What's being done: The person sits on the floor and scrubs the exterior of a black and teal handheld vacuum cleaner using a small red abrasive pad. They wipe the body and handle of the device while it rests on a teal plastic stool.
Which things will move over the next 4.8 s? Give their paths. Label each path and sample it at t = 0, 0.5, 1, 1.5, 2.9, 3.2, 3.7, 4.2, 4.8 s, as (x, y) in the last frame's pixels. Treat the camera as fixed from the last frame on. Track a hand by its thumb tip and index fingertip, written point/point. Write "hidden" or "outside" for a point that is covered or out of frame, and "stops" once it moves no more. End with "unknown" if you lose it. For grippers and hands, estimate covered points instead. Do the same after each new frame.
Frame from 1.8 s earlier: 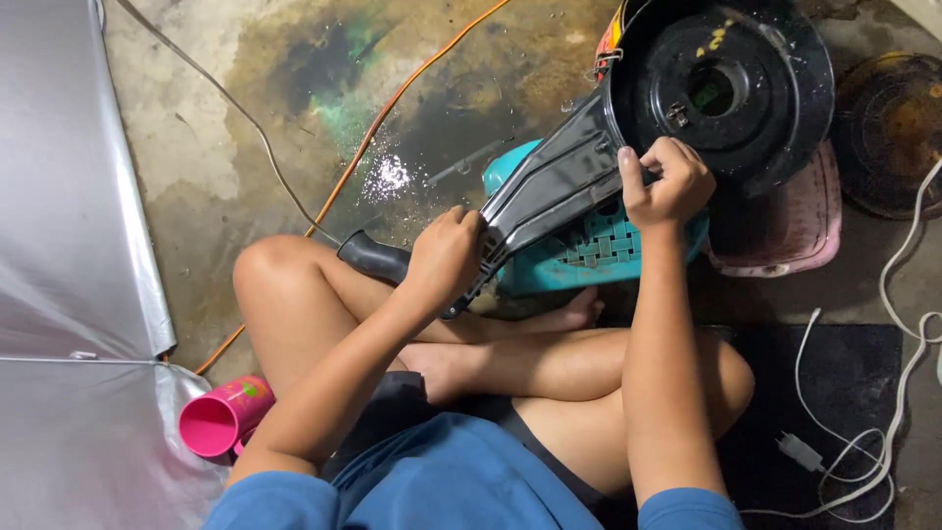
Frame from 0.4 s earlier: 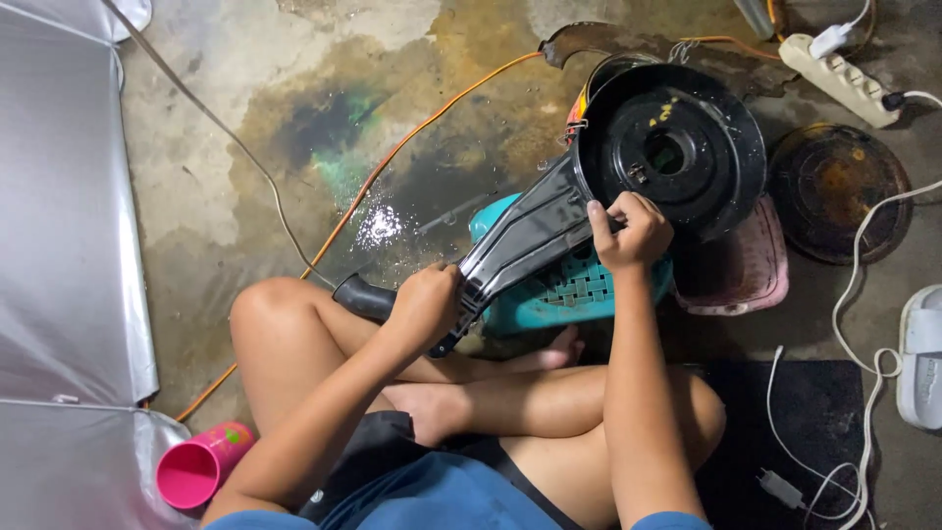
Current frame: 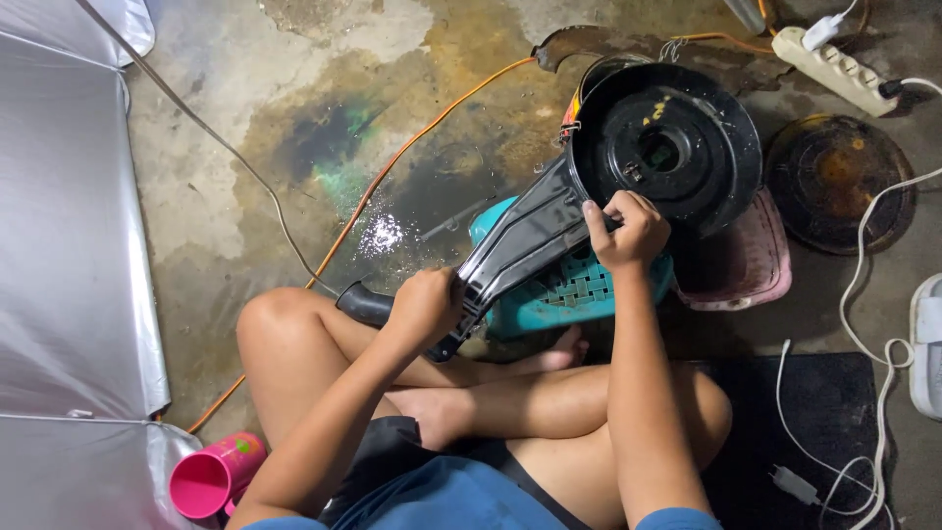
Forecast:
black round vacuum housing with long neck: (587, 187) (590, 186) (590, 187) (594, 187) (605, 182) stops
small red abrasive pad: hidden (450, 268) (456, 268) hidden hidden hidden (523, 208) (541, 196) (506, 226)
left hand: (455, 290)/(449, 290) (457, 280)/(450, 270) (457, 277)/(452, 272) (460, 275)/(456, 272) (527, 215)/(525, 207) (540, 200)/(545, 192) (525, 220)/(523, 209) (544, 205)/(540, 191) (564, 191)/(565, 182)

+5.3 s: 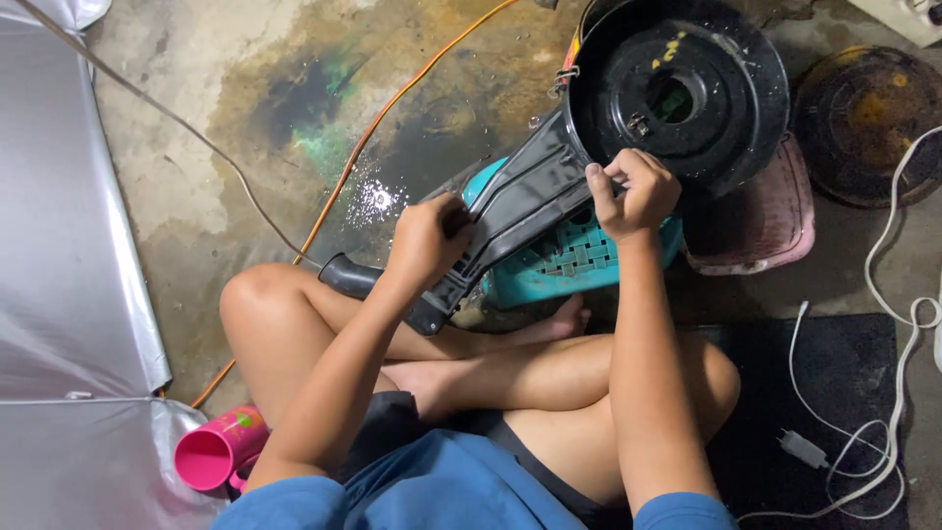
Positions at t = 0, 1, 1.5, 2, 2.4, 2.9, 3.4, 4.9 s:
black round vacuum housing with long neck: (589, 144) (580, 148) (580, 148) (580, 148) (563, 149) (560, 142) (560, 142) (568, 137)
small red abrasive pad: (455, 221) (492, 224) (516, 207) (524, 201) (489, 203) (460, 220) (466, 200) (510, 188)
left hand: (467, 232)/(462, 213) (515, 224)/(500, 222) (529, 232)/(515, 199) (455, 243)/(442, 197) (457, 244)/(455, 201) (468, 232)/(461, 189) (460, 227)/(462, 173) (471, 290)/(454, 219)
right hand: (587, 167)/(607, 181) (532, 218)/(533, 207) (544, 201)/(533, 188) (524, 205)/(521, 196) (498, 212)/(493, 224) (477, 245)/(461, 252) (470, 218)/(457, 193) (504, 221)/(500, 179)

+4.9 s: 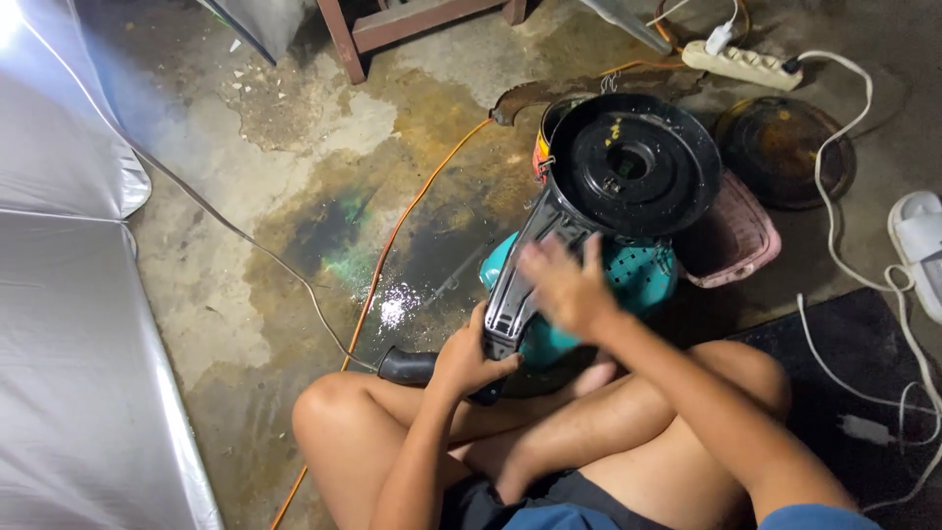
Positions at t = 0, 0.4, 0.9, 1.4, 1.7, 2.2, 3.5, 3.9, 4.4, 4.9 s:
black round vacuum housing with long neck: (571, 209) (576, 207) (583, 201) (592, 202) (588, 200) (587, 195) (587, 194) (576, 197) (578, 193) (572, 202)
small red abrasive pad: (530, 265) (557, 236) (529, 264) (536, 261) (533, 261) (528, 262) hidden hidden hidden hidden
left hand: (519, 361)/(486, 304) (519, 357)/(488, 303) (527, 351)/(494, 300) (532, 353)/(498, 302) (524, 349)/(495, 300) (528, 344)/(495, 296) (512, 329)/(487, 283) (509, 330)/(483, 279) (511, 326)/(488, 270) (511, 340)/(486, 275)
right hand: (532, 293)/(519, 260) (543, 269)/(554, 224) (513, 321)/(511, 267) (523, 313)/(519, 263) (506, 355)/(499, 287) (519, 321)/(516, 261) (528, 266)/(543, 219) (509, 287)/(517, 236) (528, 264)/(544, 211) (524, 271)/(537, 219)

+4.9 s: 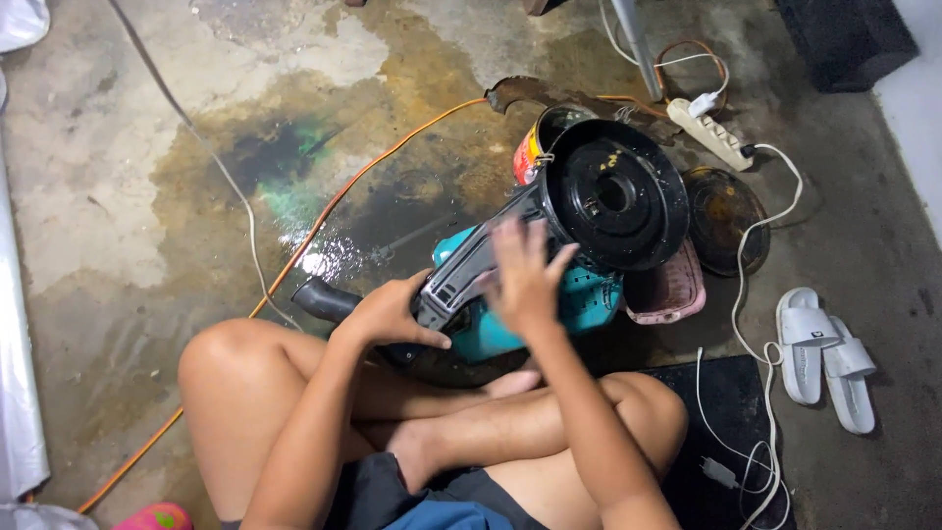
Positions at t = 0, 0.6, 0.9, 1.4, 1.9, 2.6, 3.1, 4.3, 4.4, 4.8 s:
small red abrasive pad: hidden (517, 234) hidden hidden hidden hidden hidden (532, 239) (505, 250) hidden
right hand: (475, 278)/(496, 231) (492, 261)/(516, 219) (484, 253)/(498, 209) (477, 267)/(497, 219) (477, 268)/(497, 222) (451, 276)/(488, 232) (462, 287)/(477, 230) (509, 267)/(537, 228) (475, 293)/(501, 242) (489, 268)/(520, 233)

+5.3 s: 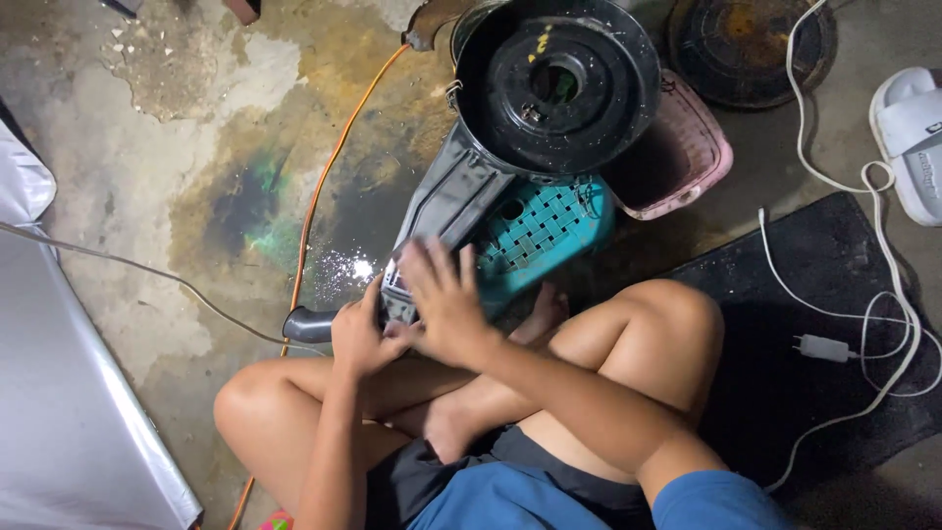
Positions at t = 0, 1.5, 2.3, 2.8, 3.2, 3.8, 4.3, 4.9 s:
black round vacuum housing with long neck: (496, 152) (473, 169) (473, 164) stops
small red abrasive pad: hidden hidden (366, 267) (380, 255) (368, 263) (380, 223) (381, 227) (427, 214)
right hand: (389, 319)/(406, 254) (379, 279)/(392, 225) (353, 328)/(368, 258) (365, 311)/(382, 244) (362, 319)/(380, 249) (368, 277)/(387, 217) (372, 287)/(386, 226) (406, 257)/(432, 197)

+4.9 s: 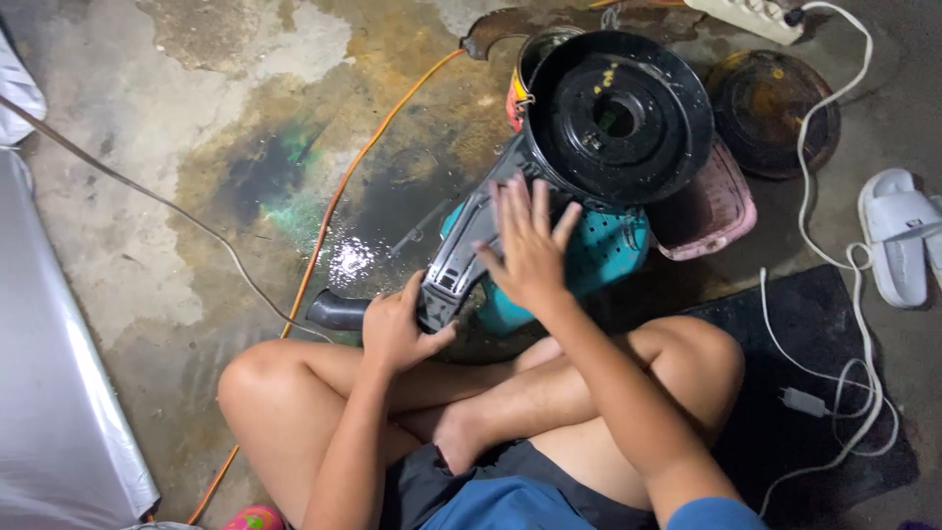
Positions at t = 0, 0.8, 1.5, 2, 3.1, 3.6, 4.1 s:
small red abrasive pad: (499, 209) (432, 266) (499, 189) (496, 199) (513, 200) (509, 202) (521, 193)
left hand: (455, 330)/(420, 274) (434, 332)/(417, 268) (454, 328)/(421, 270) (456, 326)/(422, 271) stops
right hand: (473, 247)/(505, 193) (416, 336)/(428, 261) (477, 223)/(503, 174) (472, 238)/(501, 184) (483, 238)/(516, 183) (478, 239)/(512, 183) (485, 230)/(526, 179)

